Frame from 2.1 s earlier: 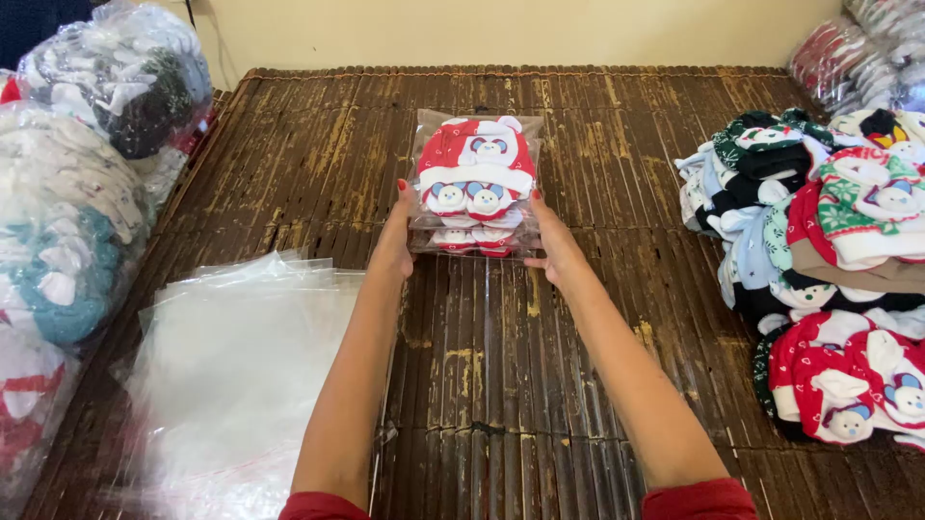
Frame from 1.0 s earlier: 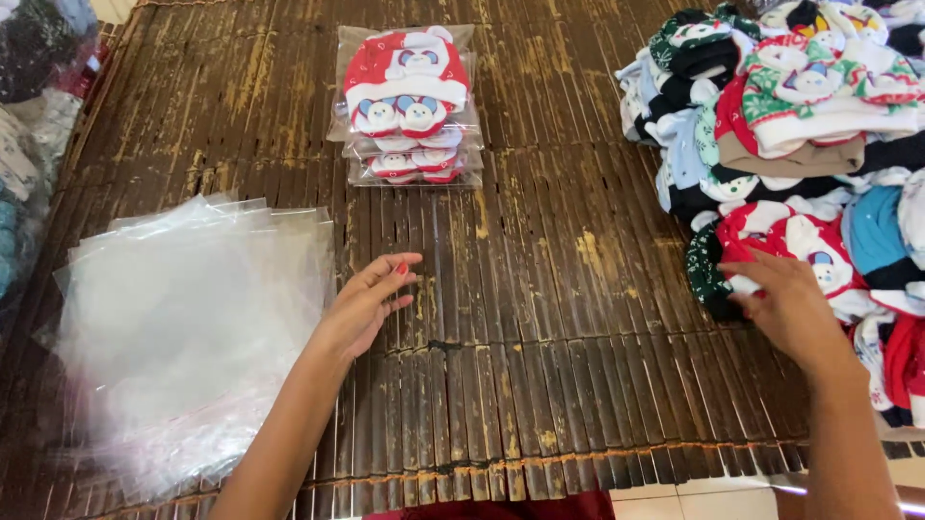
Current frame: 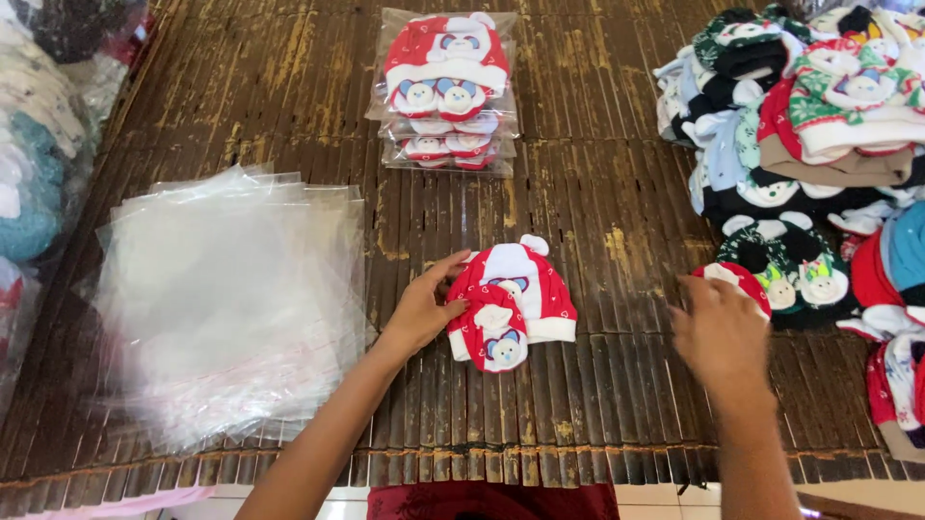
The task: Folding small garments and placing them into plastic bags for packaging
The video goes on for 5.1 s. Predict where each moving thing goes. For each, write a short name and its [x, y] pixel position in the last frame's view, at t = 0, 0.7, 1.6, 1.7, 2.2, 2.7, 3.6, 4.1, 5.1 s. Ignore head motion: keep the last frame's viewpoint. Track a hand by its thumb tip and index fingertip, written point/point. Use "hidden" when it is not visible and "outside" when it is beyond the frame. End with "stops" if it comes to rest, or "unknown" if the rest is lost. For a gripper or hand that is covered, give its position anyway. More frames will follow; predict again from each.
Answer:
red baby bootie with bear face: [499, 331] [499, 331] [567, 288] [505, 332] [490, 326] [483, 348] [491, 361] stops
red baby bootie with bear face: [737, 286] [580, 274] [594, 283] [594, 283] [594, 283] [594, 283] [584, 279] [581, 291] [526, 325]
left hand: [467, 306]/[468, 255] [451, 273]/[436, 232] [477, 321]/[474, 315] [474, 316]/[470, 309] [476, 320]/[475, 313] [463, 351]/[475, 315] [476, 356]/[484, 327] [518, 335]/[517, 314] [508, 305]/[509, 300]
right hand: [678, 315]/[685, 283] [571, 307]/[558, 290] [569, 303]/[574, 293] [512, 346]/[506, 342] [480, 370]/[474, 343] [511, 359]/[498, 348] [587, 327]/[580, 281] [611, 302]/[611, 270] [519, 353]/[513, 342]

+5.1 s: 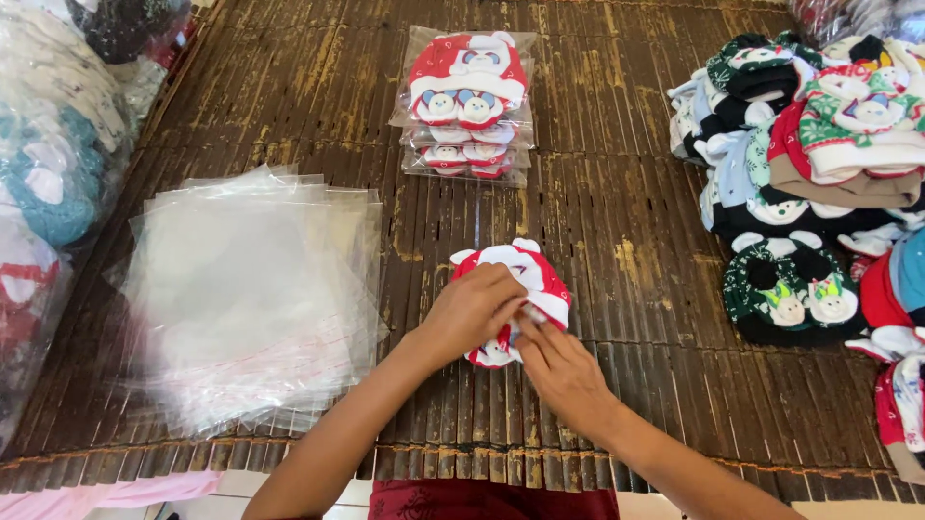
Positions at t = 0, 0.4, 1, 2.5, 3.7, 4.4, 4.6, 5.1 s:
red baby bootie with bear face: [533, 321] [547, 332] [547, 346] [544, 340] stops
clear plastic bag: [253, 299] [253, 299] [253, 299] [253, 299] [253, 299] [453, 258] stops
left hand: [516, 302]/[517, 297] [511, 324]/[526, 308] [506, 344]/[525, 318] [479, 356]/[496, 317] [315, 257]/[297, 226] [473, 333]/[478, 288] [457, 322]/[464, 304] [481, 317]/[473, 311]
right hand: [525, 351]/[520, 340] [541, 357]/[539, 320] [573, 347]/[563, 336] [553, 340]/[542, 311] [550, 338]/[536, 322] [510, 293]/[515, 265] [563, 275]/[557, 269] [522, 293]/[545, 284]

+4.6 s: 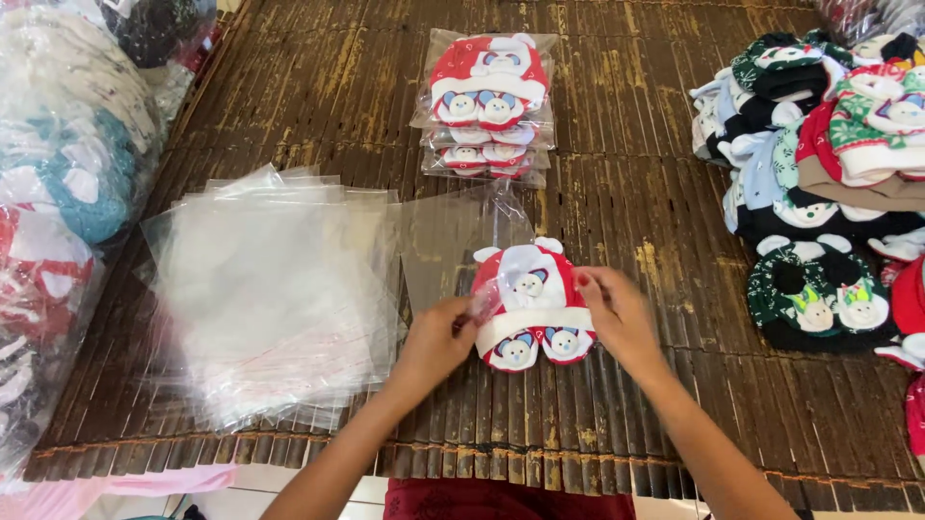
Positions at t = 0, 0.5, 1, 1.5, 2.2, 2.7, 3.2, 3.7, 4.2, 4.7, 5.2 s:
red and white baby hat: [530, 290] [532, 288] [611, 356] [526, 339] [534, 332] [532, 335] [522, 335] [536, 307] [534, 298] [521, 286] [533, 314]
red baby bootie with bear face: [513, 351] [515, 354] [647, 421] [542, 402] [527, 412] [535, 403] [522, 406] [533, 386] [542, 368] [508, 341] hidden
red baby bootie with bear face: [565, 342] [563, 342] [685, 408] [572, 383] [575, 379] [576, 376] [556, 378] [587, 359] [577, 348] [549, 336] [563, 374]
clear plastic bag: [465, 260] [470, 265] [469, 268] [467, 270] [469, 271] [478, 279] [491, 287] [509, 281] [507, 277] [515, 281] [530, 308]
left hand: [473, 325]/[479, 306] [496, 320]/[489, 313] [495, 312]/[523, 293] [509, 292]/[517, 301] [542, 320]/[546, 284] [518, 341]/[532, 299] [516, 335]/[532, 288] [585, 378]/[579, 320] [536, 380]/[544, 334] [491, 355]/[512, 333] [533, 387]/[546, 345]
right hand: [579, 278]/[573, 271] [538, 296]/[561, 287] [661, 365]/[643, 325] [558, 335]/[574, 295] [496, 378]/[498, 333] [578, 341]/[599, 314] [548, 352]/[548, 318] [593, 337]/[608, 316] [599, 347]/[580, 296] [579, 338]/[573, 313] [595, 417]/[597, 381]

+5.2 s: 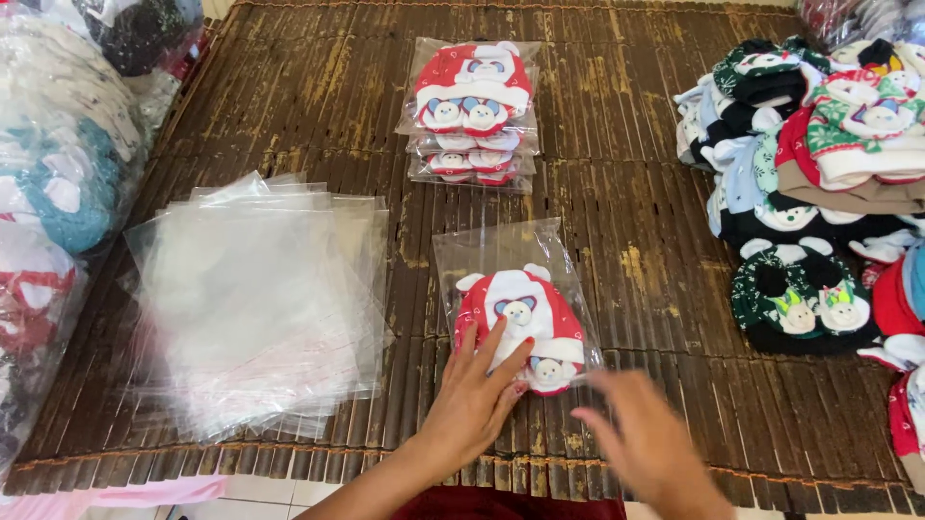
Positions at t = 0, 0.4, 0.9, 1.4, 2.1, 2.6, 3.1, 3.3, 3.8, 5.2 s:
red and white baby hat: [517, 313] [509, 300] [499, 268] [500, 274] [507, 265] [512, 276] [515, 274] [538, 270] [607, 133] [581, 120]
red baby bootie with bear face: hidden hidden hidden [489, 331] [492, 306] [491, 325] [494, 327] [515, 322] [584, 174] [561, 150]
red baby bootie with bear face: [549, 373] [545, 358] [539, 339] [534, 321] [542, 296] [538, 324] [540, 326] [562, 321] [616, 180] [599, 154]
clear plastic bag: [515, 308] [510, 302] [507, 306] [506, 313] [512, 287] [513, 289] [515, 288] [537, 283] [606, 144] [584, 130]
dark green patterned baby hat: [802, 299] [802, 299] [802, 299] [802, 299] [802, 299] [802, 299] [802, 299] [802, 299] [802, 299] [765, 266]
left hand: [519, 386]/[531, 344] [516, 385]/[533, 351] [508, 379]/[519, 350] [430, 340]/[426, 322] [447, 326]/[445, 326] [439, 345]/[447, 334] [466, 319]/[445, 281] [481, 315]/[483, 279] [561, 162]/[566, 154] [507, 325]/[522, 306]
right hand: [581, 415]/[583, 379] [513, 395]/[511, 353] [483, 357]/[481, 294] [609, 384]/[598, 385] [601, 299]/[593, 306] [589, 351]/[583, 348] [580, 326]/[589, 300] [597, 324]/[603, 298] [648, 193]/[644, 172] [732, 303]/[731, 261]

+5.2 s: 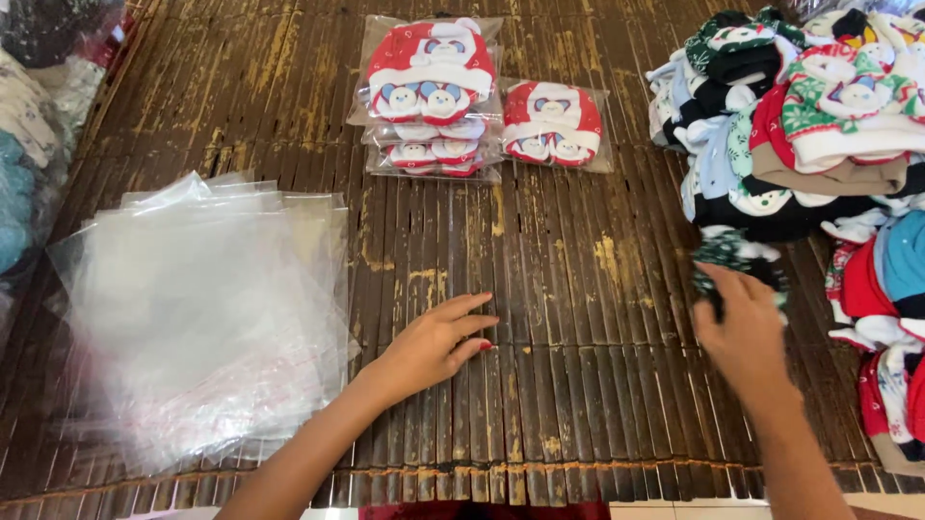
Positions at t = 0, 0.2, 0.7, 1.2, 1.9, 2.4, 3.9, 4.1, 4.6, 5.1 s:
dark green patterned baby hat: [740, 270] [590, 283] [502, 326] [505, 327] [502, 318] [505, 316] [504, 308] stops
green baby bootie with bunny face: hidden hidden [481, 333] [484, 334] [493, 327] [549, 288] [496, 380] [492, 381] [484, 389] [483, 390]
green baby bootie with bunny face: hidden [616, 279] [529, 319] [570, 294] [596, 293] stops
left hand: [478, 345]/[493, 323] [471, 318]/[477, 292] [449, 312]/[446, 288] [469, 311]/[467, 292] [472, 296]/[475, 287] [477, 347]/[475, 342] [469, 365]/[475, 349] [466, 369]/[474, 348] [470, 368]/[480, 360] [471, 373]/[478, 358]
right hand: [707, 308]/[706, 265] [578, 320]/[560, 284] [554, 285]/[548, 273] [583, 280]/[584, 257] [502, 346]/[482, 320] [565, 281]/[561, 281] [504, 398]/[510, 376] [502, 397]/[505, 379] [509, 379]/[512, 371] [505, 388]/[508, 376]

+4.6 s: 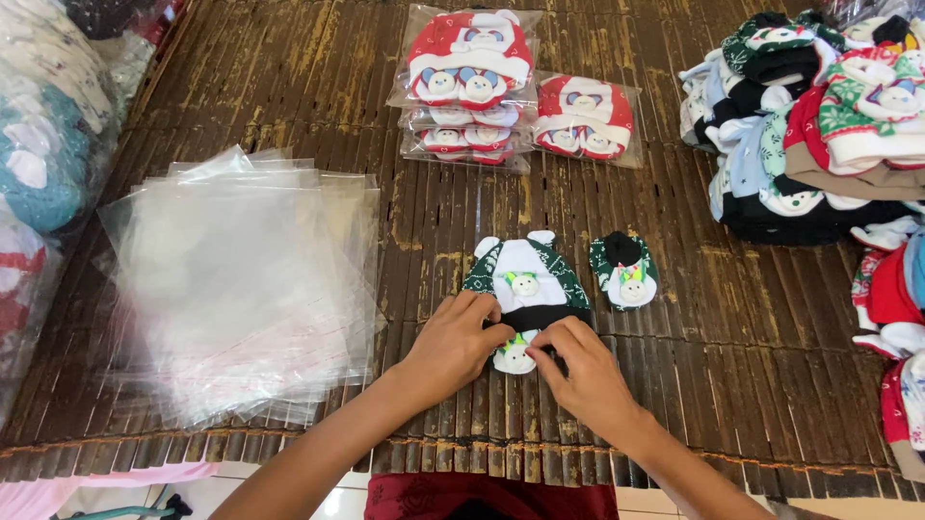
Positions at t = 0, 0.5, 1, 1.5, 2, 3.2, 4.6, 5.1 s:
green baby bootie with bunny face: [624, 270] [624, 270] [624, 270] [622, 266] [620, 294] [569, 344] [559, 349] [552, 351]
left hand: [495, 341]/[505, 334] [494, 348]/[502, 333] [490, 355]/[506, 337] [495, 331]/[500, 333] [540, 315]/[538, 309] [546, 329]/[551, 319] [535, 337]/[550, 314] [518, 312]/[531, 298]
right hand: [532, 354]/[535, 347] [525, 366]/[529, 354] [540, 349]/[537, 338] [631, 304]/[613, 273] [635, 313]/[632, 309] [590, 328]/[590, 305] [562, 348]/[578, 337] [562, 344]/[558, 334]

